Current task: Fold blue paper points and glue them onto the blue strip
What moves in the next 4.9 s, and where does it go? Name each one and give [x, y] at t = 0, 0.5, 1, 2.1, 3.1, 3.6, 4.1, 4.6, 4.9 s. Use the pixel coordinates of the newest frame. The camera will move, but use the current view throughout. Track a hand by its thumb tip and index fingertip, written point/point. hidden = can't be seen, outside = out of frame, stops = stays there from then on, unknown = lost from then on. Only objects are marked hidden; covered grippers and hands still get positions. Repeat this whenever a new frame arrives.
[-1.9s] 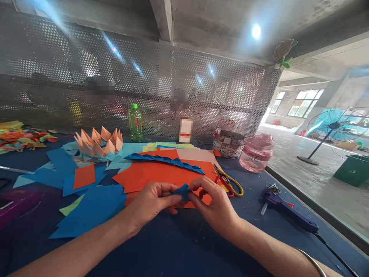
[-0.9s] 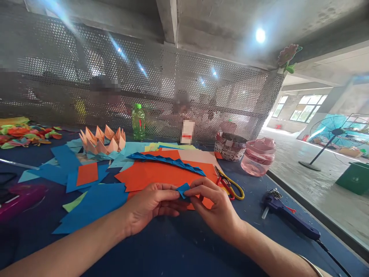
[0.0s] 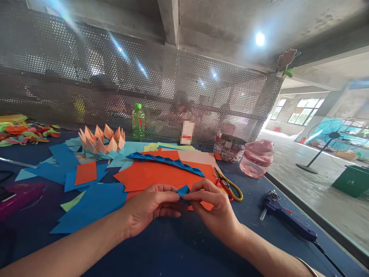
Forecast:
left hand: [183, 195]/[184, 200] [185, 194]/[186, 201] [187, 194]/[186, 202] [187, 196]/[183, 205] [185, 192]/[180, 201] [183, 195]/[187, 197] [181, 196]/[188, 190] [184, 198]/[185, 204] [188, 200]/[186, 204]
right hand: [194, 199]/[182, 199] [195, 201]/[183, 201] [188, 193]/[188, 200] [189, 199]/[191, 204] [187, 198]/[193, 188] [190, 198]/[194, 187] [193, 198]/[194, 202] [187, 200]/[188, 203] [188, 201]/[190, 206]

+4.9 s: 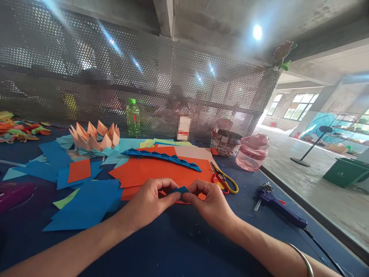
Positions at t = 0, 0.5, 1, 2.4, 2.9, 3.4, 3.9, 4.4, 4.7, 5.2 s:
folded blue paper point: [181, 191] [176, 192] [183, 187] [178, 189] [179, 187] [178, 185] [178, 188] [187, 184] [189, 194] [189, 194]
left hand: [184, 195]/[182, 198] [183, 201]/[180, 205] [182, 189]/[179, 195] [179, 187]/[175, 192] [179, 185]/[175, 188] [183, 190]/[182, 184] [181, 191]/[180, 185] [175, 164]/[183, 154] [179, 163]/[188, 155] [178, 162]/[186, 156]
right hand: [184, 195]/[186, 200] [182, 195]/[186, 200] [185, 189]/[191, 196] [183, 195]/[185, 200] [189, 184]/[184, 191] [186, 192]/[183, 192] [186, 187]/[184, 187] [196, 186]/[189, 183] [198, 180]/[193, 180] [210, 165]/[205, 167]

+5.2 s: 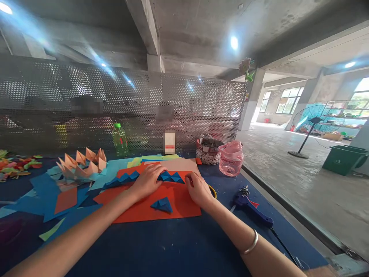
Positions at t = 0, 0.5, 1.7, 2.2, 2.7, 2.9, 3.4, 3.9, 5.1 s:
long blue strip of paper points: [147, 177] [145, 182] [134, 190] [133, 190] [132, 189] [132, 188] [129, 191] [117, 184] [126, 186]
dark blue hot glue gun: [251, 208] [251, 208] [251, 208] [251, 208] [251, 206] [251, 205] [245, 193] [190, 178] [191, 195]
left hand: [160, 179]/[168, 173] [161, 185]/[165, 185] [166, 193]/[169, 192] [169, 188]/[167, 193] unknown
right hand: [189, 179]/[186, 180] [184, 189]/[180, 190] [180, 189]/[178, 185] [177, 192]/[175, 187] [208, 178]/[206, 178] [252, 214]/[253, 203] [244, 198]/[244, 192] [190, 189]/[188, 188] [193, 202]/[193, 203]

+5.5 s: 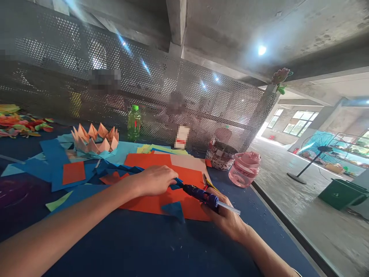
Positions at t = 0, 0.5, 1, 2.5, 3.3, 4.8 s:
folded blue paper point: [174, 210] [174, 210] [174, 210] [174, 210] [180, 196] [186, 191]
long blue strip of paper points: [141, 171] [139, 170] hidden [130, 172] [131, 171] [129, 176]
dark blue hot glue gun: [205, 198] [206, 197] [208, 195] [259, 205] [264, 217] [264, 217]
right hand: [206, 204]/[208, 206] [207, 203]/[209, 206] [208, 201]/[209, 204] [246, 204]/[244, 196] [186, 200]/[188, 199] [192, 194]/[190, 195]

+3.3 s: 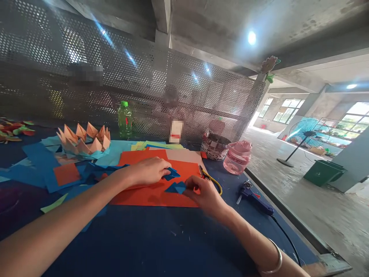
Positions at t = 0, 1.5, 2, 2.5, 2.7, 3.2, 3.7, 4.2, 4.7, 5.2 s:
folded blue paper point: [177, 188] [183, 182] [183, 184] [183, 184] [184, 185] [183, 185] [182, 188] [187, 190] stops
long blue strip of paper points: [126, 168] [124, 173] [120, 174] [121, 173] [122, 173] [119, 175] [122, 178] [126, 179] [130, 178] [131, 180]
left hand: [170, 172]/[165, 178] [173, 178]/[169, 185] [176, 180]/[171, 187] unknown
right hand: [184, 191]/[185, 190] [189, 185]/[188, 186] [187, 185]/[186, 187] [187, 187]/[185, 188] [187, 187]/[186, 190] [186, 188]/[189, 193] [184, 189]/[183, 186] [183, 193]/[183, 193] stops

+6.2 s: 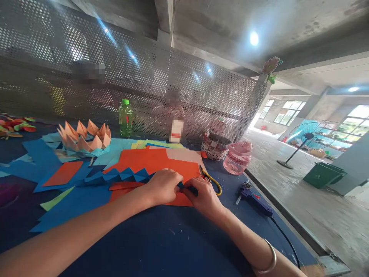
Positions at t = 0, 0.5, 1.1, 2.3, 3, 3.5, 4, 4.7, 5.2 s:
long blue strip of paper points: [135, 176] [135, 174] [137, 172] [146, 163] [139, 165] stops
square blue paper sheet: hidden hidden hidden hidden [86, 203] [87, 202] [125, 193] [170, 182] [176, 182]
left hand: [175, 187]/[177, 190] [173, 182]/[178, 185] [175, 184]/[178, 184] [165, 168]/[169, 163] [84, 199]/[101, 187] [82, 204]/[99, 186] unknown
right hand: [183, 190]/[184, 190] [182, 192]/[183, 183] [186, 190]/[186, 188] [190, 186]/[188, 176] [186, 191]/[183, 187] [188, 191]/[183, 187] [187, 189]/[182, 188] [187, 192]/[180, 183] [186, 184]/[193, 190]

